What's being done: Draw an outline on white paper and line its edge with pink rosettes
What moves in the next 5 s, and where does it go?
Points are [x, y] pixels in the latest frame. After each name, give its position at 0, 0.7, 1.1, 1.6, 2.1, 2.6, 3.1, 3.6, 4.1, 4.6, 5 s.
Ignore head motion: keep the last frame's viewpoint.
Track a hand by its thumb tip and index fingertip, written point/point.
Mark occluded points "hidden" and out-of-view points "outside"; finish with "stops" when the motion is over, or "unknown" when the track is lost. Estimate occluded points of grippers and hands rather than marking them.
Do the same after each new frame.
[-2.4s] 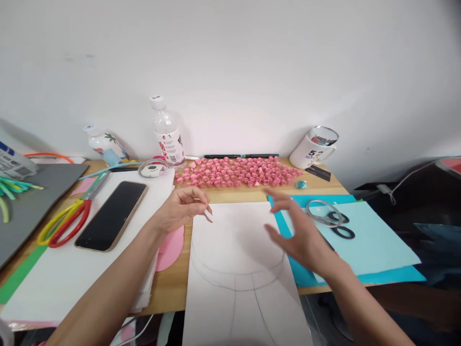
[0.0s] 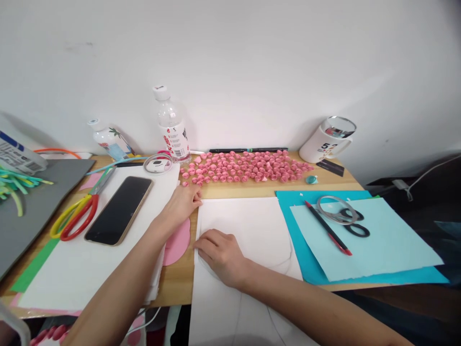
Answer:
left hand: [199, 202]/[200, 202] [201, 201]/[202, 198] [199, 200]/[204, 192] [200, 200]/[204, 191] [199, 200]/[201, 192] [200, 201]/[201, 193] [198, 202]/[202, 197] [198, 203]/[202, 207] stops
right hand: [202, 245]/[193, 246] [202, 244]/[194, 247] [202, 244]/[195, 246] [203, 243]/[197, 248] [203, 245]/[199, 251] [203, 246]/[200, 253] [206, 246]/[198, 255] [203, 246]/[198, 253] [200, 249]/[196, 255] [195, 257]/[194, 257] [200, 251]/[197, 256]

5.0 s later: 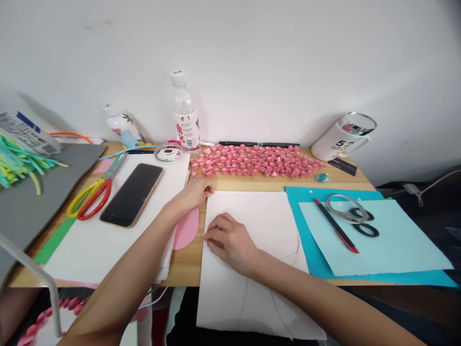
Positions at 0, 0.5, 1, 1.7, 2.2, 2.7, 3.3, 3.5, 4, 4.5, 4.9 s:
left hand: [207, 193]/[212, 196] [207, 220]/[214, 213] [205, 229]/[207, 234] [204, 251]/[206, 262] [199, 240]/[200, 244] [199, 239]/[201, 249] [197, 235]/[199, 246] [199, 234]/[199, 246] [196, 234]/[200, 241] [196, 235]/[201, 242] [201, 238]/[202, 244]
right hand: [208, 238]/[205, 242] [211, 242]/[208, 245] [201, 263]/[205, 243] [221, 250]/[217, 246] [207, 245]/[203, 237] [206, 249]/[205, 254] [208, 247]/[209, 255] [208, 246]/[212, 254] [211, 248]/[211, 257] [213, 246]/[214, 253] [212, 245]/[213, 252]

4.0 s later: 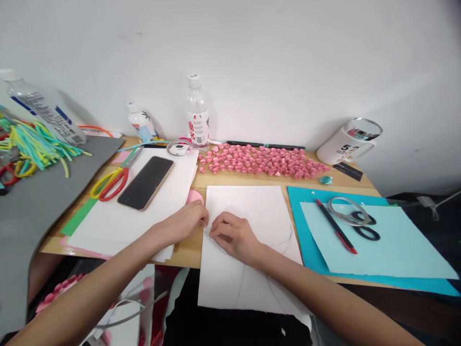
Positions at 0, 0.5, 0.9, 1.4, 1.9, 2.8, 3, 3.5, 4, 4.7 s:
thin roll of white tape: [347, 210] [347, 210] [347, 210] [347, 210] [347, 210] [347, 210] [347, 210] [358, 203] [289, 201] [270, 206]
left hand: [200, 221]/[203, 228] [200, 222]/[204, 228] [205, 224]/[205, 230] [207, 222]/[203, 229] [201, 222]/[202, 231] [212, 217]/[219, 222] [245, 205]/[245, 211] [283, 199]/[287, 200] [282, 197]/[288, 181] [263, 194]/[269, 186]
right hand: [213, 233]/[212, 241] [215, 232]/[215, 240] [214, 232]/[214, 238] [214, 235]/[214, 240] [212, 243]/[212, 249] [303, 237]/[291, 231] [303, 242]/[289, 236] [358, 213]/[351, 215] [296, 218]/[287, 202] [278, 231]/[265, 227]

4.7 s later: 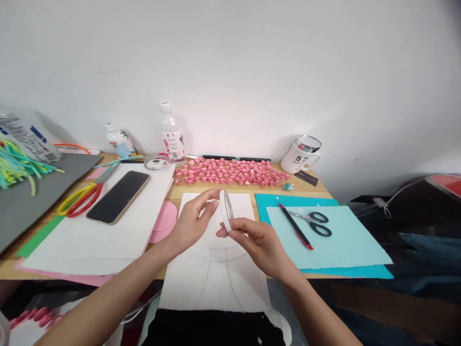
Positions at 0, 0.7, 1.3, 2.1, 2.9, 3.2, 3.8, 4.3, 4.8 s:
thin roll of white tape: [227, 211] [227, 215] [224, 222] [234, 218] [235, 222] [237, 214] [263, 206] [314, 201] [306, 203]
white tape strip: hidden hidden hidden hidden hidden [220, 214] [230, 200] [234, 176] [267, 208]
left hand: [219, 201]/[226, 194] [221, 219]/[226, 201] [219, 215]/[224, 201] [221, 224]/[228, 220] [221, 224]/[226, 228] [214, 209]/[214, 216] [210, 189]/[207, 184] [218, 174]/[217, 173] [261, 195]/[261, 191]
right hand: [230, 233]/[220, 230] [223, 234]/[210, 223] [221, 245]/[209, 219] [221, 234]/[211, 227] [222, 238]/[213, 236] [230, 232]/[227, 244] [264, 217]/[258, 225] [319, 211]/[307, 213] [285, 222]/[277, 211]

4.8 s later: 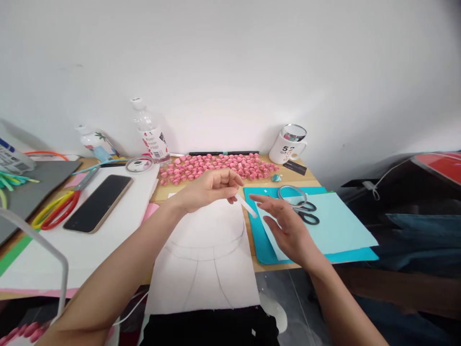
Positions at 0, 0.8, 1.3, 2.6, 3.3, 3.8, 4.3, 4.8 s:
left hand: [239, 193]/[240, 189] [235, 188]/[240, 189] [234, 189]/[238, 186] [235, 188]/[241, 181] [235, 188]/[241, 179] [236, 188]/[241, 180] [235, 186]/[240, 182] [235, 189]/[238, 184]
right hand: [268, 218]/[258, 208] [248, 219]/[241, 213] [249, 226]/[238, 228] [250, 226]/[239, 226] [250, 225]/[240, 231] [251, 226]/[241, 230] [251, 228]/[244, 229] [253, 243]/[238, 239]

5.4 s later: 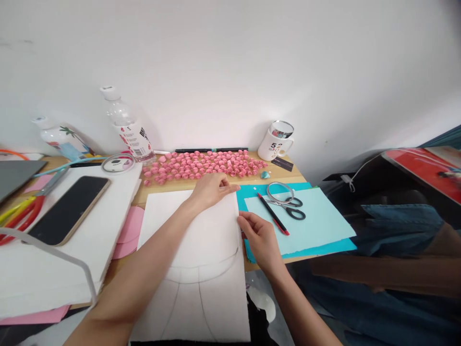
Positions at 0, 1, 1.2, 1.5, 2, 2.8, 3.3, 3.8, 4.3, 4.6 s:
white paper with pencil outline: [193, 263] [201, 234] [197, 236] stops
thin roll of white tape: [279, 193] [279, 193] [279, 195] [284, 193] [213, 219] [209, 229] [213, 224] [215, 219] [214, 222] [207, 225]
left hand: [239, 186]/[227, 191] [200, 182]/[206, 182] [195, 188]/[199, 191] [198, 195]/[201, 197] [208, 226]/[209, 208] [196, 223]/[198, 228] [183, 208]/[184, 211] [203, 248]/[195, 253] [201, 246]/[195, 261] [207, 242]/[191, 252]
right hand: [238, 215]/[231, 214] [268, 206]/[262, 201] [288, 207]/[280, 199] [283, 200]/[278, 201] [214, 240]/[210, 242] [209, 247]/[206, 247] [221, 238]/[218, 243] [216, 237]/[207, 233] [212, 239]/[207, 240] [213, 235]/[212, 248]

